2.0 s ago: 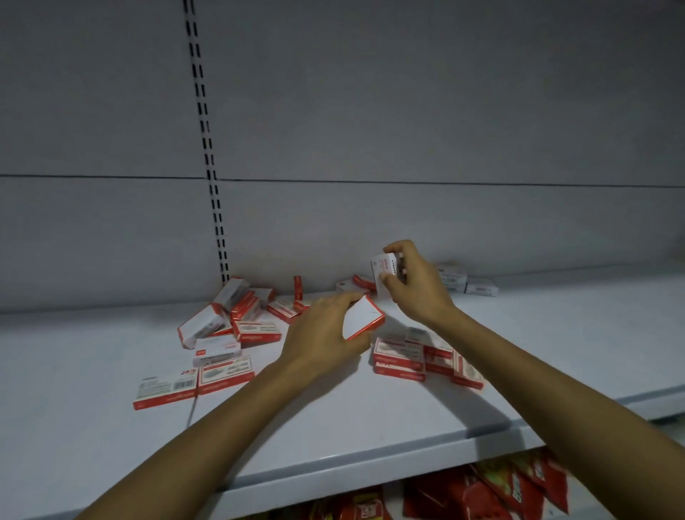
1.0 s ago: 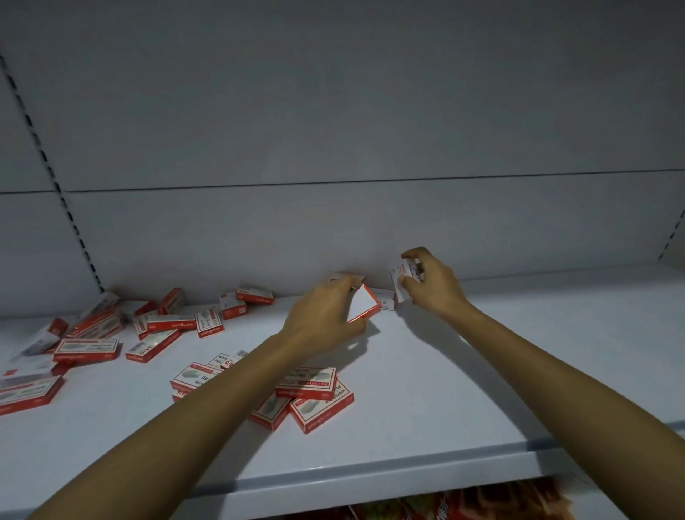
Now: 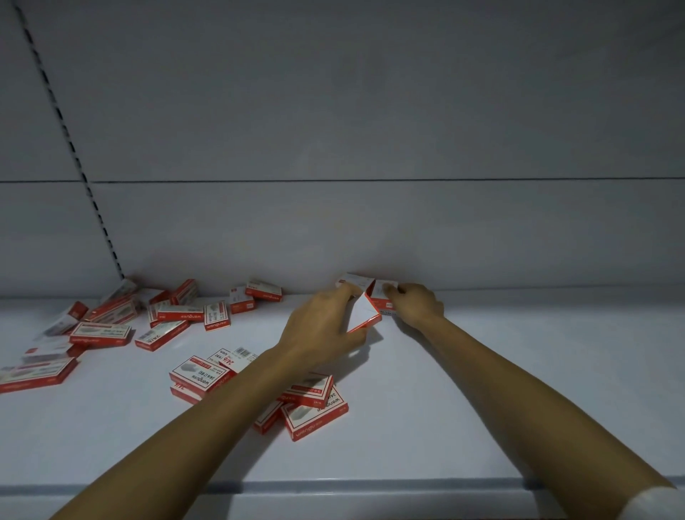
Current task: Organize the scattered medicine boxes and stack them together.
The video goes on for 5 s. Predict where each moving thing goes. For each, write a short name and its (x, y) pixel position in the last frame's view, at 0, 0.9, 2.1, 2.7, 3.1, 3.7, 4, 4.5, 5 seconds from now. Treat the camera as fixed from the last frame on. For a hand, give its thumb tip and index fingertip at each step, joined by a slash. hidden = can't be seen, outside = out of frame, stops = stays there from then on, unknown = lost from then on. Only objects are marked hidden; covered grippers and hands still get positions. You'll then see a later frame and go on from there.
white box with red ends: (363, 313) (357, 352) (358, 397) (379, 270) (370, 278) (376, 278) stops
flat red and white box: (263, 291) (263, 291) (263, 291) (263, 291) (263, 291) (263, 291) (264, 291) (264, 292) (271, 308)
left hand: (369, 322)/(361, 285) (361, 378)/(355, 308) (346, 442)/(339, 366) (374, 306)/(369, 269) (361, 321)/(353, 282) (235, 319)/(233, 301) (190, 322)/(192, 310) (228, 313)/(229, 291) (228, 318)/(224, 291)
right hand: (388, 284)/(392, 301) (368, 348)/(365, 328) (345, 398)/(348, 371) (366, 262)/(384, 254) (358, 277)/(378, 268) (245, 309)/(251, 291) (232, 306)/(237, 283) (258, 299)/(263, 283) (262, 317)/(267, 297)

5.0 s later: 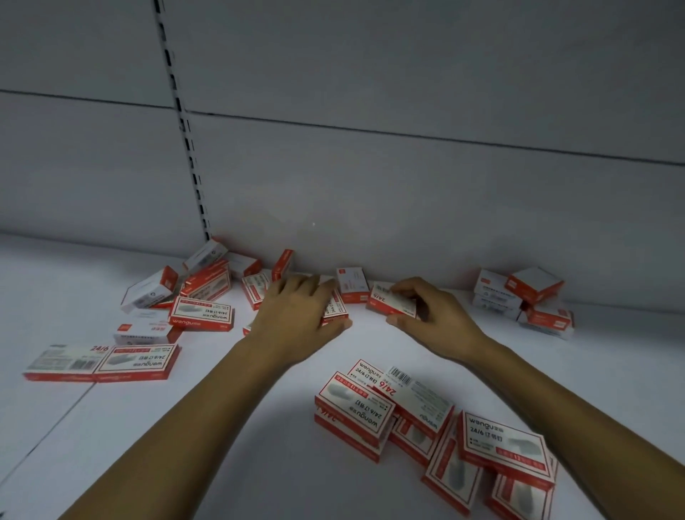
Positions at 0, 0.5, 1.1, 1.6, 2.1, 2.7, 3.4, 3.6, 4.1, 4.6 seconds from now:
flat red and white box: (392, 302) (395, 297) (514, 352) (544, 417) (505, 436) hidden hidden hidden hidden hidden
flat red and white box: (333, 305) (341, 297) (464, 374) (491, 447) (445, 437) (351, 402) (359, 402) stops
flat red and white box: (66, 362) (66, 362) (66, 362) (66, 362) (66, 362) (66, 362) (66, 362) (66, 362) (84, 364) (72, 339)
flat red and white box: (201, 313) (201, 313) (201, 313) (201, 313) (201, 313) (201, 313) (201, 313) (201, 313) (188, 307) (190, 307)
left hand: (352, 314)/(337, 275) (363, 319)/(345, 269) (500, 412)/(470, 318) (530, 488)/(492, 373) (486, 477)/(451, 377) (390, 426)/(346, 344) (244, 396)/(248, 344) (167, 393)/(181, 349) (101, 382)/(108, 328) (80, 359)/(62, 331)
right hand: (388, 315)/(391, 289) (388, 310)/(390, 284) (508, 371)/(499, 344) (528, 432)/(519, 387) (482, 455)/(485, 415) (431, 414)/(423, 360) (234, 351)/(244, 320) (177, 344)/(193, 302) (179, 326)/(194, 290) (177, 329)/(191, 291)

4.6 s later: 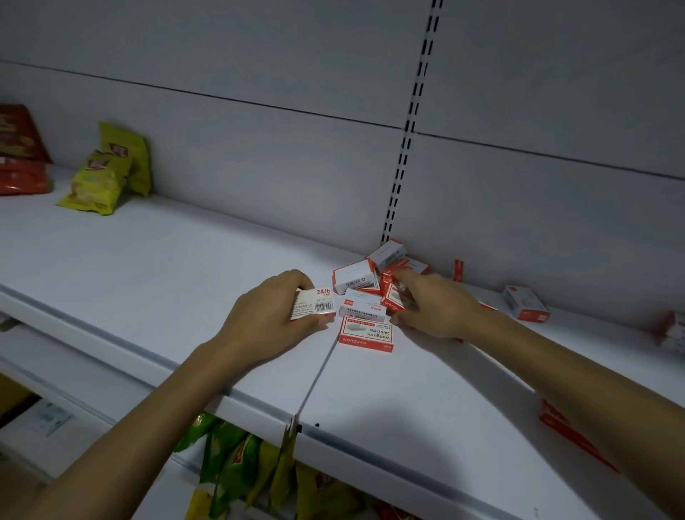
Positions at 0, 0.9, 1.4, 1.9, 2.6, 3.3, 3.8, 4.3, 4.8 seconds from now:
flat red and white box: (314, 302) (567, 289) outside outside outside (660, 411) hidden hidden hidden
flat red and white box: (394, 295) (651, 315) outside outside outside outside (629, 386) (648, 405) (648, 405)
flat red and white box: (497, 308) (497, 308) (497, 308) (497, 308) (497, 308) (497, 308) (497, 308) (497, 308) (470, 296)
left hand: (331, 319)/(316, 294) (573, 255)/(587, 286) outside outside outside (666, 402)/outside (621, 347)/(620, 338) (529, 329)/(537, 327) (464, 328)/(465, 320)
right hand: (385, 311)/(392, 282) (643, 324)/(614, 296) outside outside outside outside (639, 399)/(634, 393) (566, 347)/(555, 326) (466, 304)/(473, 273)

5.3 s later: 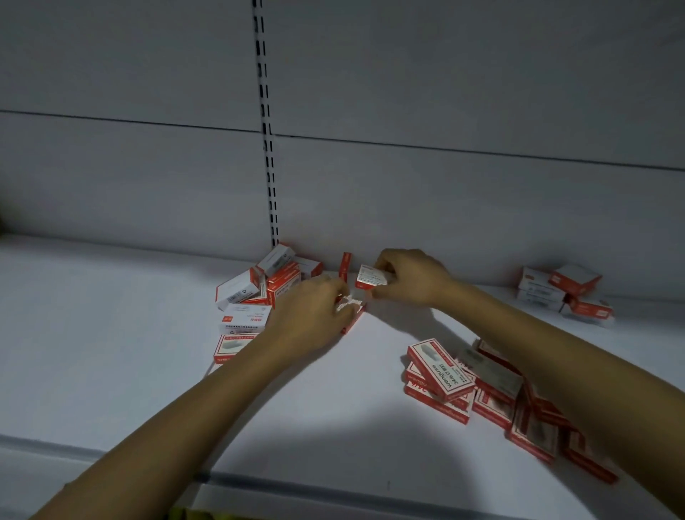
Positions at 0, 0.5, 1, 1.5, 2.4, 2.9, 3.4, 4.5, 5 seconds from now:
flat red and white box: (349, 312) (393, 304) (490, 296) (506, 344) stops
flat red and white box: (374, 279) (462, 287) (550, 295) (568, 322) (564, 374) (594, 396) stops
flat red and white box: (234, 347) (234, 347) (234, 347) (234, 347) (234, 347) (234, 347) (234, 347) (216, 306) (216, 301)
left hand: (358, 301)/(348, 295) (410, 319)/(401, 270) (505, 313)/(511, 259) (521, 357)/(531, 302) (523, 340)/(518, 312) (463, 318)/(468, 307) (349, 335)/(352, 321) (207, 304)/(201, 296) (203, 306)/(201, 295)
right hand: (365, 293)/(376, 270) (447, 302)/(450, 282) (536, 301)/(535, 290) (552, 324)/(554, 316) (546, 371)/(552, 371) (518, 324)/(515, 312) (375, 319)/(379, 303) (250, 301)/(249, 287) (233, 341)/(248, 314)

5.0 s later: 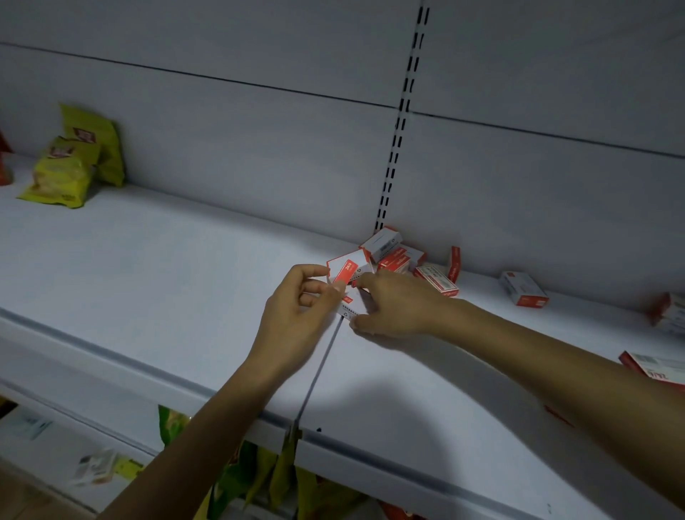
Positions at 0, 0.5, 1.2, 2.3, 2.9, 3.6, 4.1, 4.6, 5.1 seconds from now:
flat red and white box: (341, 276) (413, 282) outside outside outside stops
white box with red ends: (352, 305) (460, 255) outside outside stops
flat red and white box: (437, 280) (437, 280) (437, 280) (437, 280) (437, 280) (455, 298) (471, 312) (496, 306) (504, 316)
white box with red ends: (523, 288) (523, 288) (523, 288) (523, 288) (523, 288) (521, 288) (506, 297) (564, 289) (629, 317)
left hand: (341, 279)/(331, 268) (429, 294)/(413, 254) outside outside (531, 343)/(526, 328) (483, 303)/(468, 297) (485, 324)/(493, 269) (509, 325)/(514, 267) (524, 323)/(524, 302)
right hand: (349, 319)/(359, 294) (457, 258)/(443, 248) outside outside (561, 322)/(550, 304) (529, 301)/(528, 292) (519, 309)/(510, 281) (582, 300)/(574, 267) (649, 334)/(641, 297)

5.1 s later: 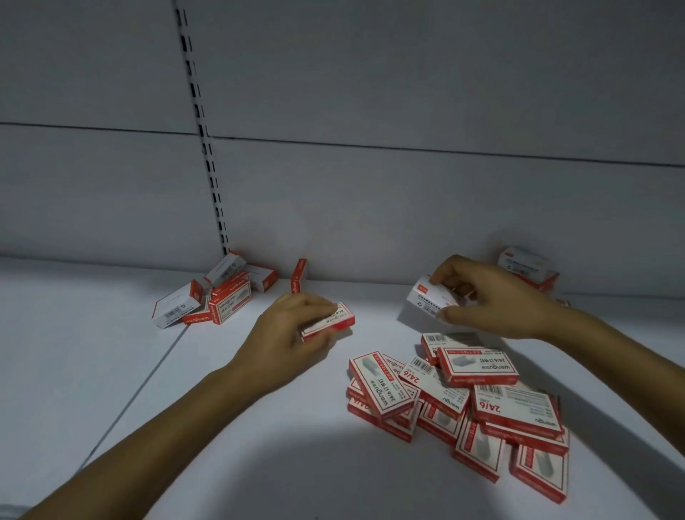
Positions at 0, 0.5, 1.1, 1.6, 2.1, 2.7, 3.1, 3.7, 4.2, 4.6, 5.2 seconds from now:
flat red and white box: (327, 322) (396, 289) (494, 327) (464, 342) (476, 347) (463, 345) (455, 346) stops
white box with red ends: (433, 298) (485, 291) (562, 297) (565, 262) (522, 252) (531, 261) stops
flat red and white box: (299, 276) (299, 276) (299, 276) (299, 276) (299, 276) (299, 276) (299, 276) (299, 276) (300, 276) (295, 290) (296, 292)
flat red and white box: (230, 299) (230, 299) (230, 299) (230, 299) (230, 299) (230, 299) (230, 299) (230, 299) (235, 283) (250, 310) (260, 315)
left hand: (336, 326)/(340, 304) (389, 272)/(406, 279) (493, 299)/(472, 333) (467, 312)/(456, 331) (513, 354)/(470, 321) (476, 344)/(461, 327) (460, 324)/(437, 302) (286, 322)/(290, 308) (248, 318)/(248, 295) (255, 321)/(251, 293) (262, 325)/(260, 323)
right hand: (438, 313)/(430, 281) (495, 306)/(491, 274) (580, 311)/(573, 280) (574, 271)/(579, 246) (533, 259)/(527, 246) (508, 320)/(510, 314) (495, 296)/(488, 293) (324, 305)/(316, 274) (282, 296)/(287, 265) (300, 296)/(287, 293) (286, 304)/(281, 287)

